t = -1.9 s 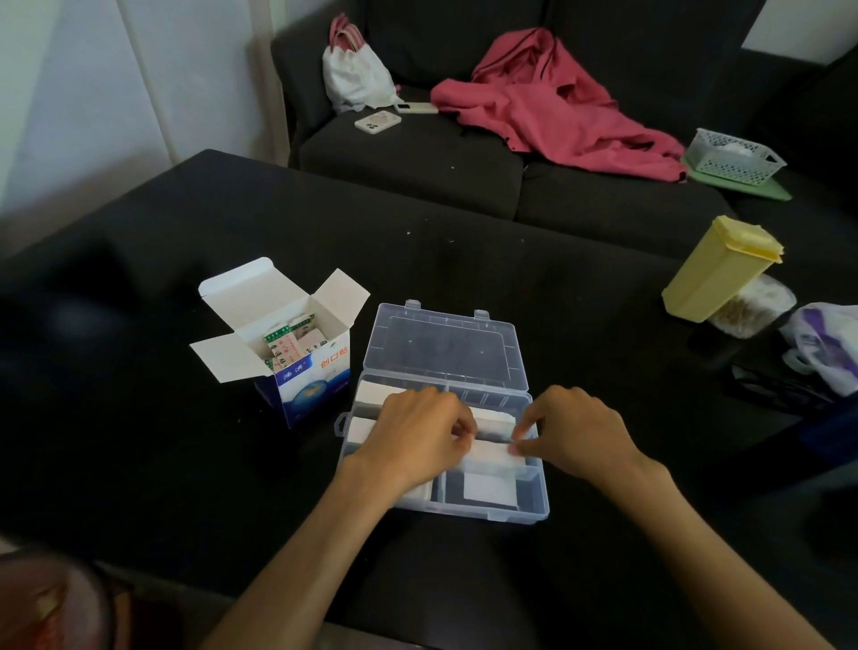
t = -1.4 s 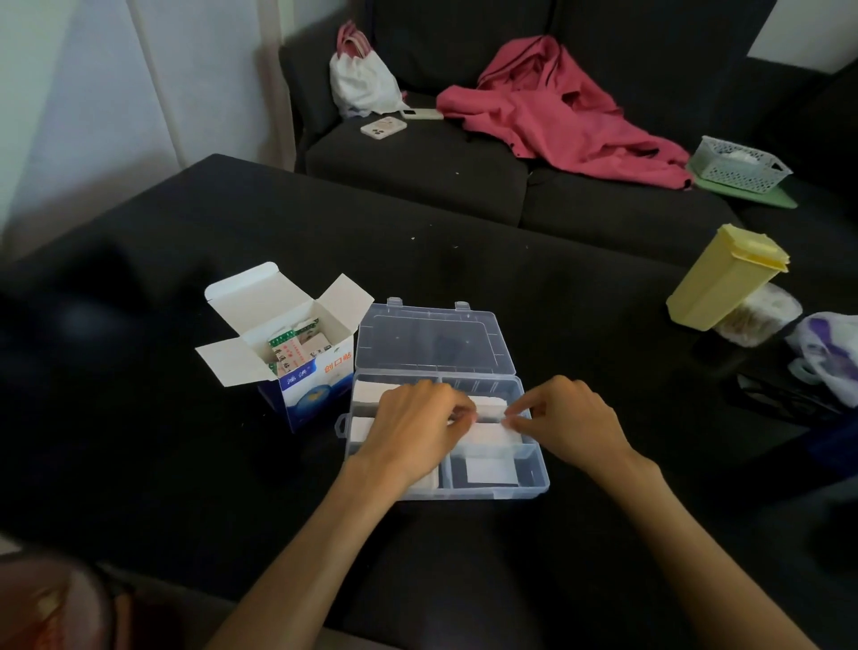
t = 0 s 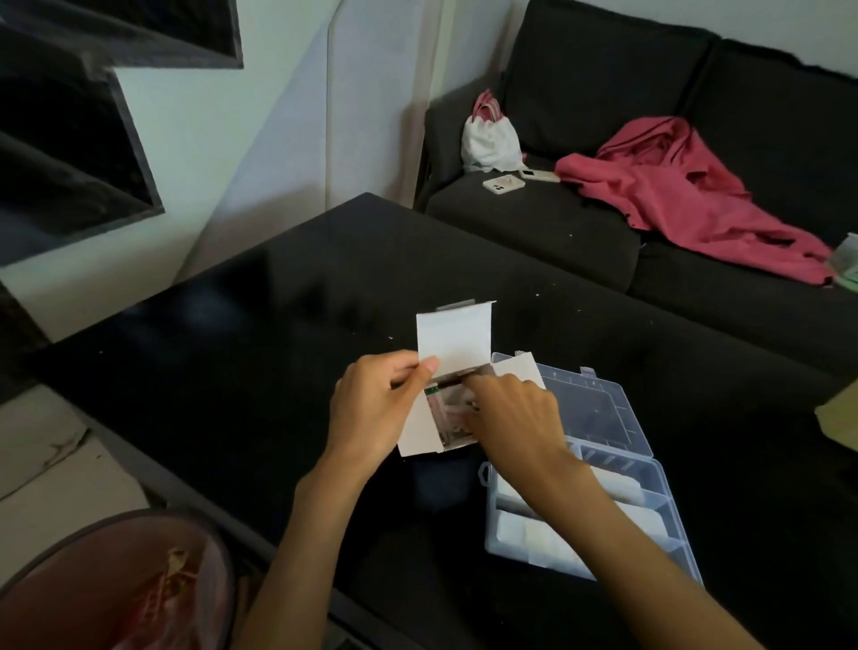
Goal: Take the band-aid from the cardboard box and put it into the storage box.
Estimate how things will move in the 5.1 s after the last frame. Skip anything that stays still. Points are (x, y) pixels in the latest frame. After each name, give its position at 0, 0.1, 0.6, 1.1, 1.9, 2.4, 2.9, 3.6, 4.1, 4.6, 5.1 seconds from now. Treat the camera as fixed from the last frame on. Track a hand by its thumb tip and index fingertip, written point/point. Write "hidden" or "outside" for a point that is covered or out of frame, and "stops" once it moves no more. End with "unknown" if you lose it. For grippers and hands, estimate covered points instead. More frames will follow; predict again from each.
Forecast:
blue and white cardboard box: (456, 398) (461, 403) (453, 395) (432, 397) (441, 402) stops
bunch of wrapped band-aids: hidden hidden (450, 396) (466, 351) (567, 427) (592, 450) (599, 459) (570, 437) (573, 436) (591, 447) (586, 446)
left hand: (443, 353)/(429, 384) (447, 359)/(434, 384) (434, 352)/(434, 367) (395, 337)/(382, 323) (585, 444)/(591, 442) (588, 455)/(602, 443) (617, 466)/(616, 453) (592, 449)/(583, 419) (586, 448)/(582, 423) (611, 466)/(600, 438) (607, 463)/(596, 437)
right hand: (461, 400)/(460, 377) (460, 405)/(460, 379) (465, 400)/(458, 388) (479, 370)/(475, 364) (588, 470)/(576, 445) (656, 451)/(641, 450) (635, 468)/(629, 463) (640, 550)/(617, 539) (614, 549)/(608, 531) (631, 455)/(626, 457) (621, 466)/(615, 462)

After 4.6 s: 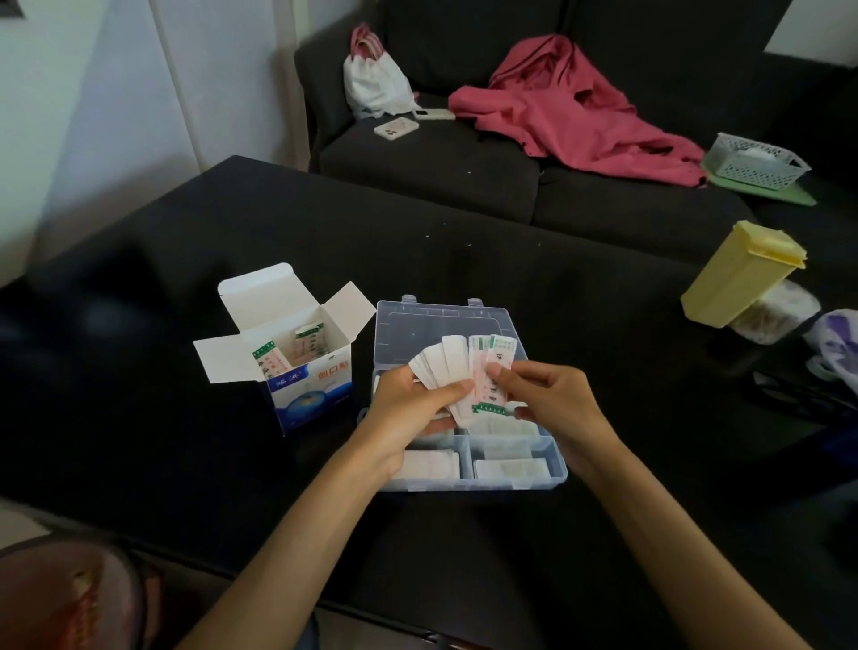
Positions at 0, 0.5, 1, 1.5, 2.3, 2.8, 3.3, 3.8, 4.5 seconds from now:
bunch of wrapped band-aids: (452, 371) (447, 371) (430, 362) (429, 362) (483, 365) (511, 469) (511, 473) (515, 475) (506, 473)
left hand: (470, 384)/(463, 361) (468, 382)/(458, 361) (462, 373)/(449, 355) (457, 365)/(436, 351) (464, 349)/(461, 336) (510, 438)/(507, 427) (510, 481)/(501, 442) (511, 472)/(493, 446) (259, 334)/(239, 340)
right hand: (486, 370)/(483, 373) (478, 382)/(476, 380) (505, 379)/(497, 361) (507, 466)/(497, 455) (504, 386)/(496, 373) (527, 458)/(515, 446) (511, 447)/(500, 429) (519, 461)/(515, 449) (297, 336)/(298, 329)

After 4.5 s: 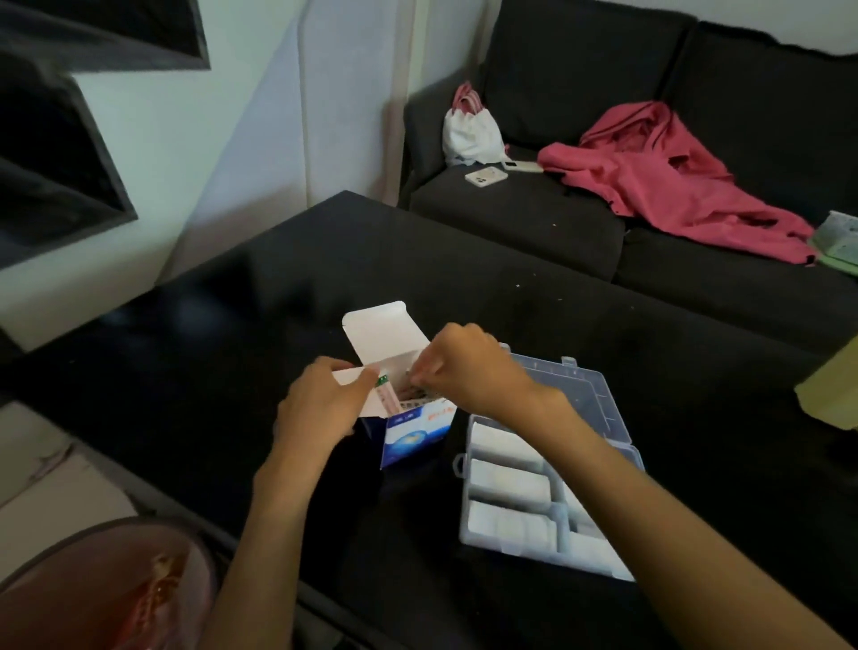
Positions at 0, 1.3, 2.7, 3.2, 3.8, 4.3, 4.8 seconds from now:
blue and white cardboard box: (399, 395) (411, 382) stops
small bunch of wrapped band-aids: (394, 393) (404, 396) (515, 349) (552, 412) (570, 447) (613, 453) (630, 535)
left hand: (378, 367)/(355, 368) (387, 355)/(387, 349) (392, 303)/(368, 298) (541, 415)/(554, 424) (533, 399)/(548, 438) (596, 440)/(569, 416) (598, 529)/(607, 504)
right hand: (412, 375)/(411, 366) (420, 372)/(426, 377) (520, 362)/(521, 351) (571, 436)/(561, 413) (586, 453)/(576, 447) (615, 440)/(609, 418) (623, 529)/(618, 512)

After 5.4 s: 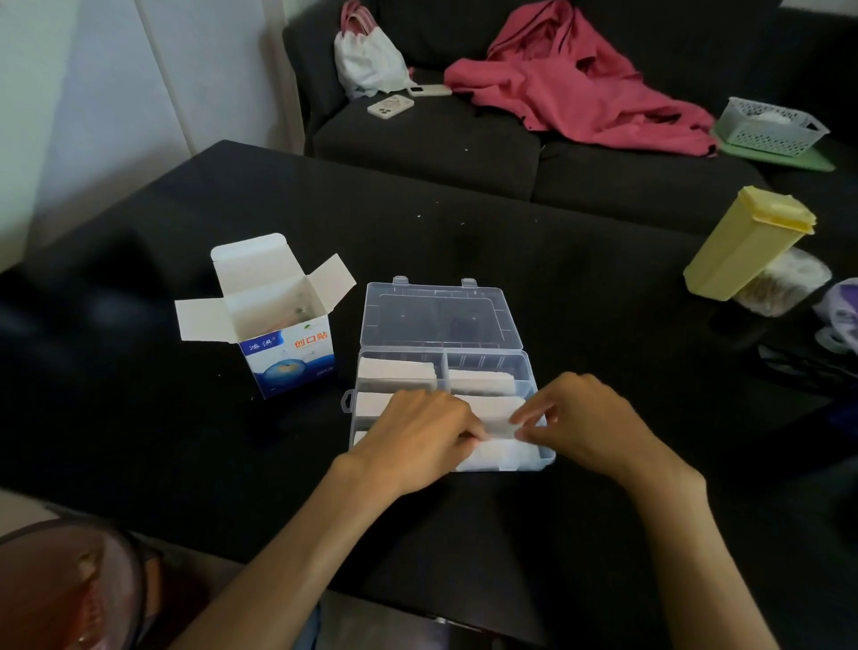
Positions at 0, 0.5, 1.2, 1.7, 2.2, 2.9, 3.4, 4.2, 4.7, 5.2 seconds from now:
blue and white cardboard box: (275, 324) (275, 324) (275, 324) (282, 335) (270, 362) (281, 376) (297, 384) (256, 364) stops
small bunch of wrapped band-aids: (499, 453) (498, 453) (483, 485) stops
bunch of green and pink printed band-aids: hidden hidden hidden (237, 393) (237, 393) (258, 425) (269, 417) (338, 377) (358, 396) (410, 374)
left hand: (485, 429)/(497, 420) (484, 425)/(492, 422) (201, 307)/(152, 305) (231, 344)/(235, 346) (221, 366)/(232, 384) (223, 360)/(222, 401) (237, 368)/(234, 405) (157, 305)/(129, 302) (362, 372)/(375, 366) (401, 365)/(403, 355)
right hand: (511, 428)/(504, 420) (513, 440)/(524, 429) (340, 345)/(331, 295) (277, 402)/(259, 375) (292, 387)/(278, 371) (280, 407)/(262, 371) (287, 414)/(288, 385) (343, 383)/(337, 363) (400, 388)/(385, 355) (430, 366)/(431, 362)

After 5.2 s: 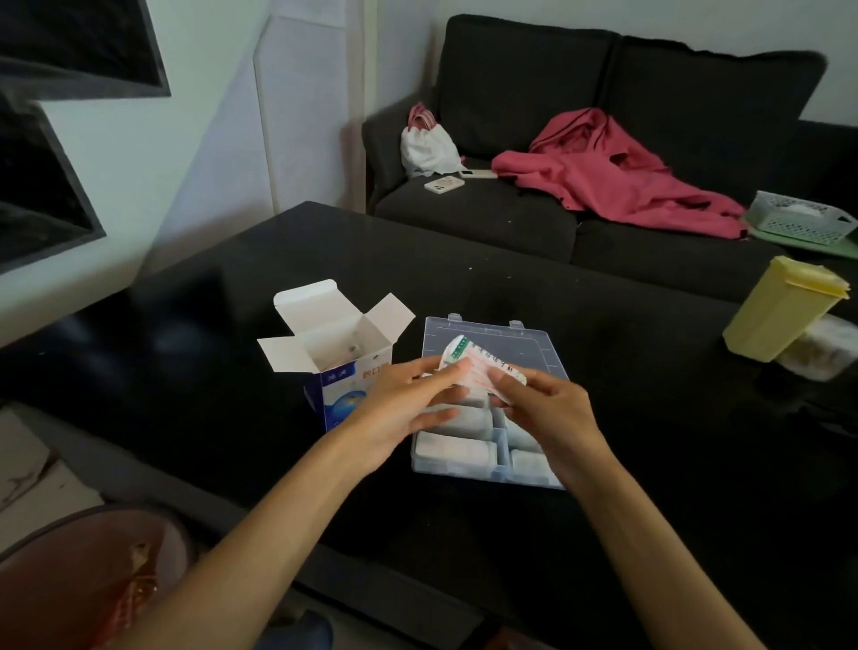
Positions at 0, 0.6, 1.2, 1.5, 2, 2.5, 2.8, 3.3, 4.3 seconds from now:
bunch of green and pink printed band-aids: (480, 369) (486, 380) (488, 385) (503, 392) (558, 386) (610, 388) (587, 386) (531, 396) (576, 422)
single white wrapped band-aid: hidden (447, 365) (453, 375) (470, 378) (516, 398) (553, 469) (550, 468) (550, 468) hidden
left hand: (470, 365)/(469, 361) (478, 375)/(479, 368) (485, 385)/(489, 372) (480, 377)/(494, 375) (515, 392)/(513, 379) (544, 445)/(544, 431) (536, 445)/(539, 420) (522, 392)/(526, 380) (539, 442)/(541, 428)
right hand: (491, 372)/(490, 373) (498, 375)/(500, 366) (497, 379)/(496, 384) (504, 389)/(496, 380) (553, 386)/(554, 371) (606, 384)/(605, 371) (581, 382)/(572, 374) (539, 388)/(536, 383) (570, 414)/(564, 409)

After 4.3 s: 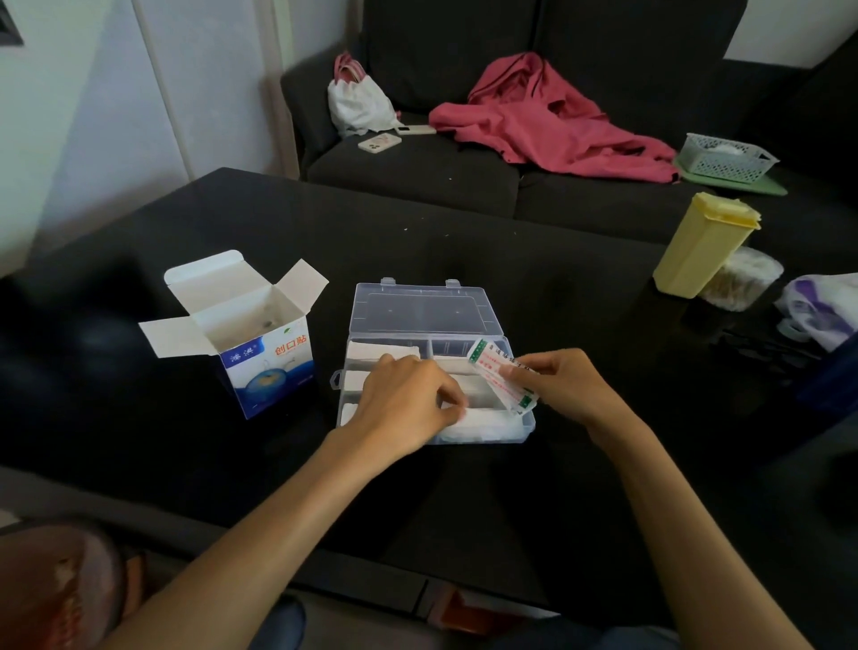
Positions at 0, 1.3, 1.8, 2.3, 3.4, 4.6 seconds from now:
bunch of green and pink printed band-aids: (503, 375) (511, 338) (511, 364) (514, 360) (467, 357) (475, 331)
single white wrapped band-aid: (480, 422) (459, 368) (471, 403) (461, 415) (479, 416) (479, 416)
left hand: (469, 399)/(472, 385) (457, 354)/(458, 342) (472, 383)/(473, 343) (452, 386)/(436, 379) (462, 353)/(463, 345) (433, 313)/(451, 318)
right hand: (500, 368)/(496, 363) (510, 338)/(498, 340) (510, 360)/(503, 359) (511, 354)/(504, 356) (466, 361)/(463, 369) (478, 341)/(476, 323)

